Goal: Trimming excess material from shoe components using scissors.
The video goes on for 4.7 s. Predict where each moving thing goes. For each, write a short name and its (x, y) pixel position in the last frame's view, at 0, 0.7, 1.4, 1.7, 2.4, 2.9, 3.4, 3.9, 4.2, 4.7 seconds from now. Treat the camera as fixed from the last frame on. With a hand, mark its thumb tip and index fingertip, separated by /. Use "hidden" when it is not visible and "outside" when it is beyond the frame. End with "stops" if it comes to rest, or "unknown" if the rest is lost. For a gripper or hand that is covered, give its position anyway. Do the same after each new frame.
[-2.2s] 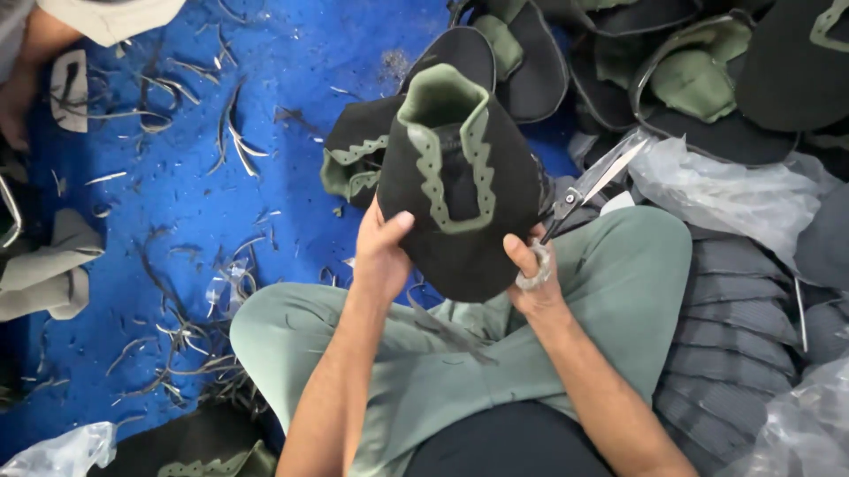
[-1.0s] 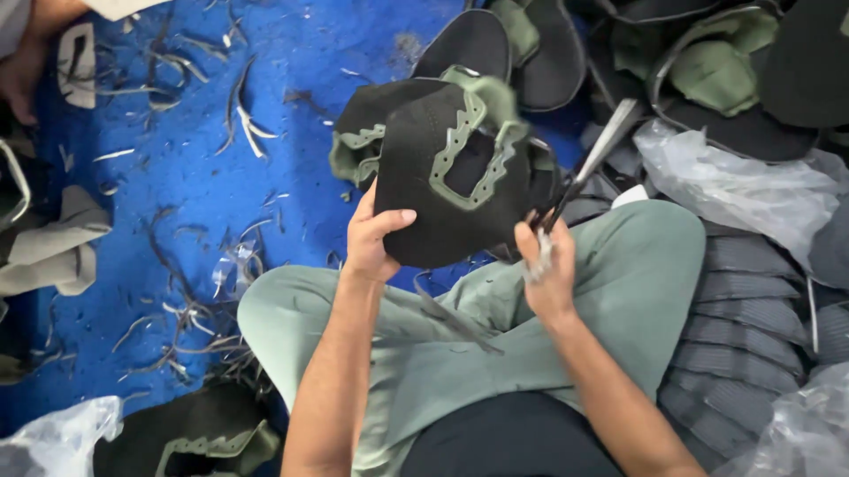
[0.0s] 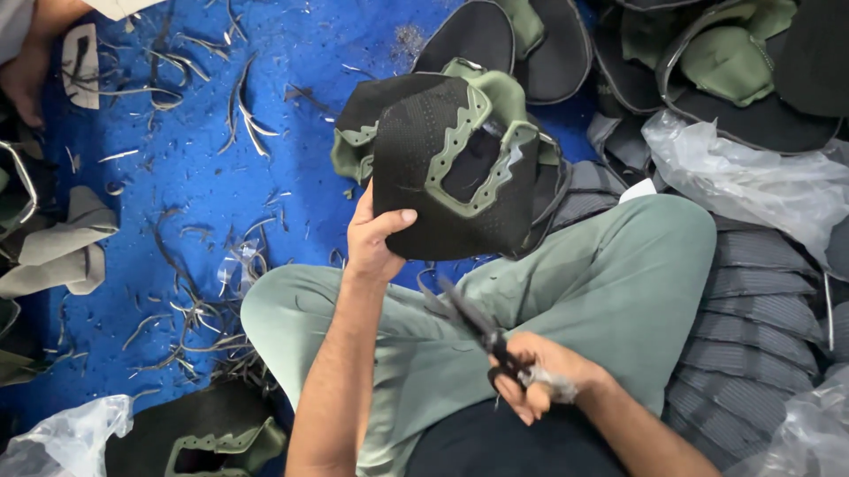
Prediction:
large black-handled scissors: (492, 339) (486, 265) (550, 257) (631, 185) (512, 206) (596, 185) (618, 184) (622, 175) (612, 181) (566, 178)
black shoe upper with green lining: (458, 166) (471, 167) (464, 164) (520, 174) (460, 194) (514, 193) (533, 191) (534, 185) (518, 194) (490, 211)
left hand: (409, 220)/(404, 162) (441, 222)/(428, 166) (431, 221)/(425, 176) (453, 242)/(455, 192) (442, 209)/(445, 186) (491, 256)/(496, 220) (486, 229)/(478, 223) (483, 238)/(479, 181) (470, 238)/(464, 176) (429, 185)/(430, 163)
right hand: (541, 416)/(524, 398) (523, 315)/(494, 329) (521, 336)/(506, 334) (582, 222)/(568, 191) (520, 227)/(547, 221) (526, 234)/(527, 217) (562, 220)/(534, 192) (567, 214)/(534, 187) (551, 225)/(535, 192) (535, 226)/(518, 218)

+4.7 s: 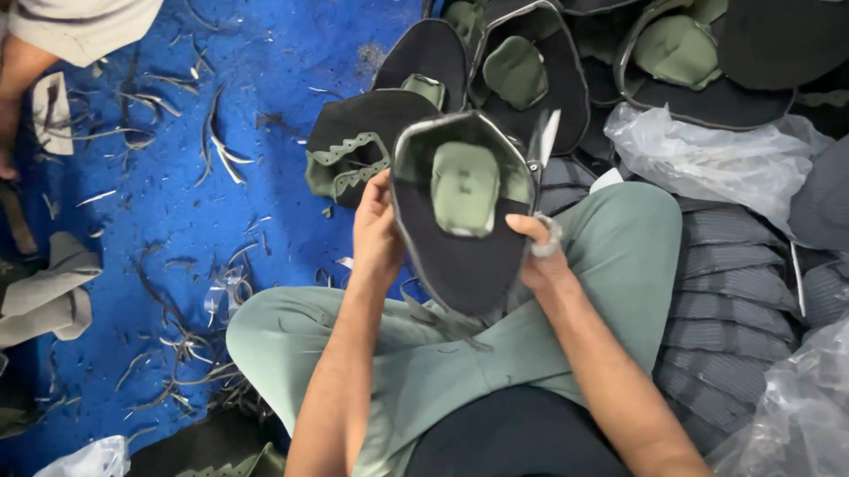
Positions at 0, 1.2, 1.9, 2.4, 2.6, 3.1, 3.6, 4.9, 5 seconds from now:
large black-handled scissors: (536, 168) (473, 221) (473, 207) (482, 214) (482, 208) (471, 213) stops
black shoe upper with green lining: (464, 209) (428, 258) (407, 248) (373, 220) (317, 205) (406, 240) (401, 238) (380, 222) (373, 221)
left hand: (399, 191)/(399, 169) (378, 190)/(367, 180) (384, 191)/(391, 192) (391, 193)/(389, 175) (374, 198)/(366, 174) (388, 191)/(377, 181) (386, 204)/(379, 199) (373, 255)/(368, 244) (373, 254)/(368, 243)
right hand: (511, 219)/(494, 213) (477, 250)/(503, 237) (469, 240)/(505, 233) (467, 246)/(501, 233) (476, 237)/(507, 229) (478, 235)/(504, 229) (471, 244)/(506, 237) (459, 256)/(494, 238) (465, 249)/(500, 245)

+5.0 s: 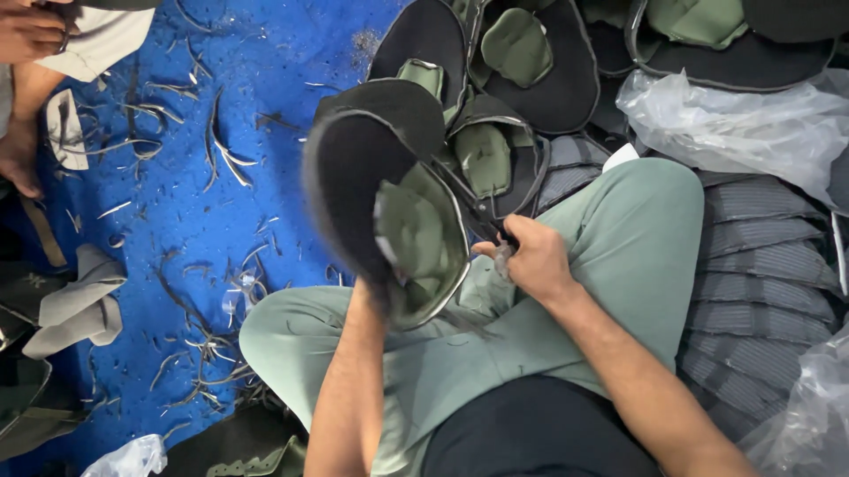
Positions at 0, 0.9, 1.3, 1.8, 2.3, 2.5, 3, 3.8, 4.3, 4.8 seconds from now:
large black-handled scissors: (480, 212) (483, 192) (498, 191) (514, 177) (535, 181) (542, 167) (534, 160) (545, 150) (537, 152) (525, 155)
black shoe upper with green lining: (387, 219) (389, 194) (424, 199) (424, 211) (406, 226) (409, 235) (448, 223) (407, 271) hidden hidden
black shoe upper with green lining: (391, 103) (391, 103) (391, 103) (391, 103) (391, 103) (391, 103) (391, 103) (391, 103) (391, 103) (403, 145)
left hand: (390, 252)/(384, 242) (388, 247)/(384, 230) (390, 246)/(388, 226) (392, 245)/(392, 223) (404, 231)/(405, 202) (415, 232)/(417, 200) (431, 239)/(436, 204) (384, 217)/(375, 200) (382, 114)/(353, 60) (331, 156)/(329, 155)
right hand: (476, 247)/(512, 242) (492, 223)/(513, 218) (496, 217)/(522, 221) (501, 216)/(536, 218) (517, 216)/(554, 210) (529, 214)/(574, 183) (530, 201)/(505, 204) (512, 190)/(509, 200) (508, 194)/(504, 202) (501, 204)/(502, 208)

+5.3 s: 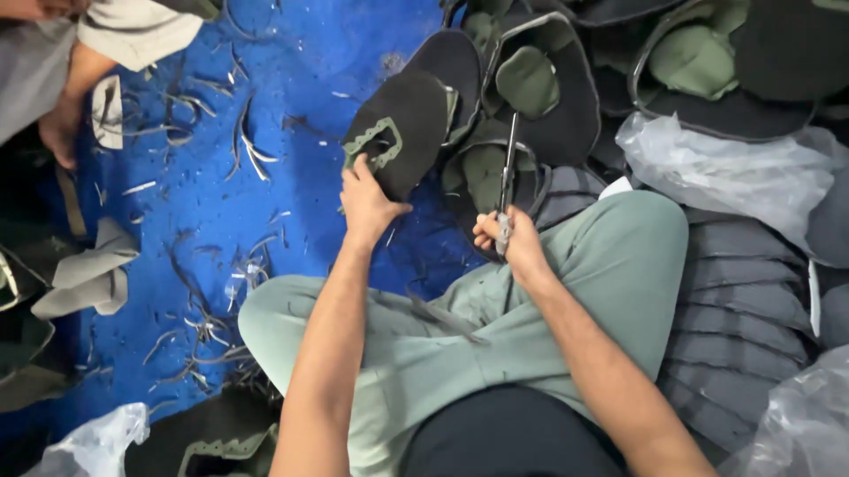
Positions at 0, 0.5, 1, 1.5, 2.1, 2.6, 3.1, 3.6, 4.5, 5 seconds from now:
large black-handled scissors: (508, 176) (498, 173) (559, 164) (551, 173) (543, 166) (415, 193) (360, 203) (406, 216) (354, 350) (377, 357)
black shoe upper with green lining: (398, 135) (377, 194) (452, 169) (456, 189) (379, 152) (280, 277) (242, 302) (293, 303) stops
left hand: (411, 204)/(368, 149) (331, 173)/(369, 165) (362, 197)/(388, 175) (415, 222)/(399, 178) (362, 191)/(341, 163) (287, 346)/(236, 329) (304, 368)/(252, 342) (317, 363)/(249, 353) (272, 330)/(261, 337) (229, 354)/(200, 352)
right hand: (483, 219)/(484, 222) (475, 213)/(476, 224) (514, 209)/(514, 193) (500, 218)/(503, 186) (517, 198)/(501, 203) (377, 258)/(389, 229) (340, 268)/(340, 230) (378, 270)/(379, 241) (405, 363)/(421, 379) (417, 393)/(434, 387)

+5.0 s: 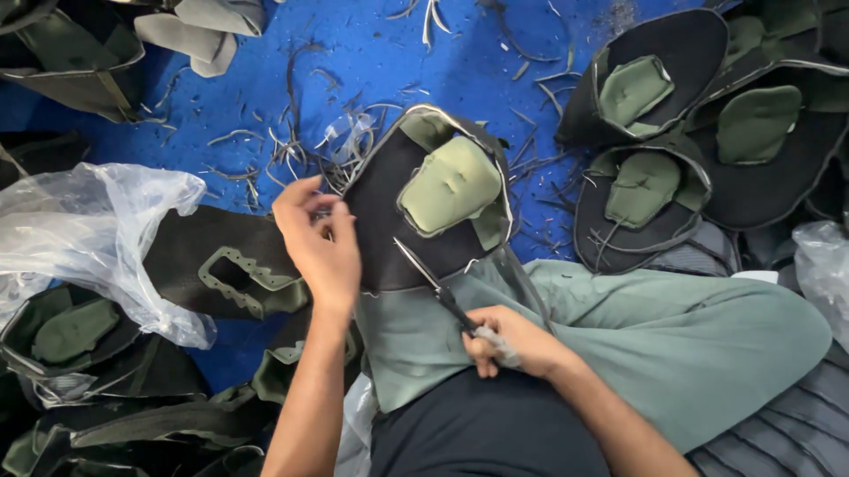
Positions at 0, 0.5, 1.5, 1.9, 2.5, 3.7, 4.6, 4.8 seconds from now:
large black-handled scissors: (442, 291) (545, 182) (520, 215) (522, 215) (521, 219) (468, 283) (477, 281) (460, 266)
left hand: (340, 203)/(316, 182) (398, 216)/(391, 193) (420, 204)/(415, 200) (419, 214)/(427, 196) (425, 214)/(422, 211) (410, 204)/(407, 205) (410, 198)/(405, 188) (409, 194)/(406, 192)
right hand: (468, 348)/(475, 350) (494, 225)/(511, 220) (471, 260)/(496, 243) (470, 259)/(496, 243) (470, 260)/(495, 244) (494, 344)/(493, 347) (509, 327)/(493, 335) (510, 319)/(472, 318)

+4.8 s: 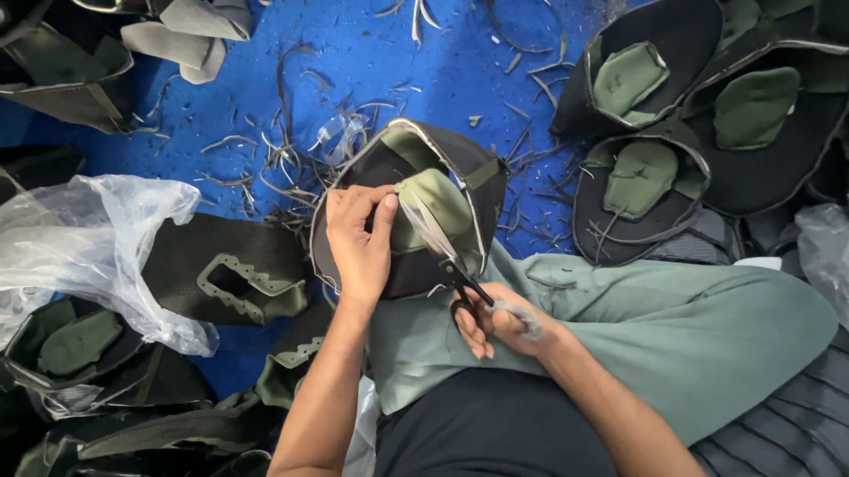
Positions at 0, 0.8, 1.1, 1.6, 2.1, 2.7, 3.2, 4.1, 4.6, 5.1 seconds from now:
large black-handled scissors: (452, 268) (475, 270) (472, 282) (518, 277) (520, 235) (470, 286) (536, 260) (501, 245) (514, 253) (448, 245)
black shoe upper with green lining: (407, 209) (407, 213) (407, 210) (407, 214) (411, 217) (413, 213) (408, 211) (410, 222) (447, 223) (442, 221)
left hand: (396, 198)/(394, 196) (416, 214)/(401, 203) (421, 220)/(420, 223) (425, 220)/(422, 221) (427, 223)/(419, 221) (430, 224)/(424, 226) (430, 219)/(421, 218) (348, 171)/(334, 133) (401, 164)/(397, 162) (393, 160)/(386, 158)
right hand: (504, 319)/(468, 319) (505, 310)/(492, 333) (545, 332)/(497, 351) (513, 344)/(507, 346) (481, 281)/(506, 275) (531, 344)/(492, 363) (496, 331)/(501, 309) (481, 273)/(493, 261) (499, 276)/(521, 270) (505, 281)/(457, 314)

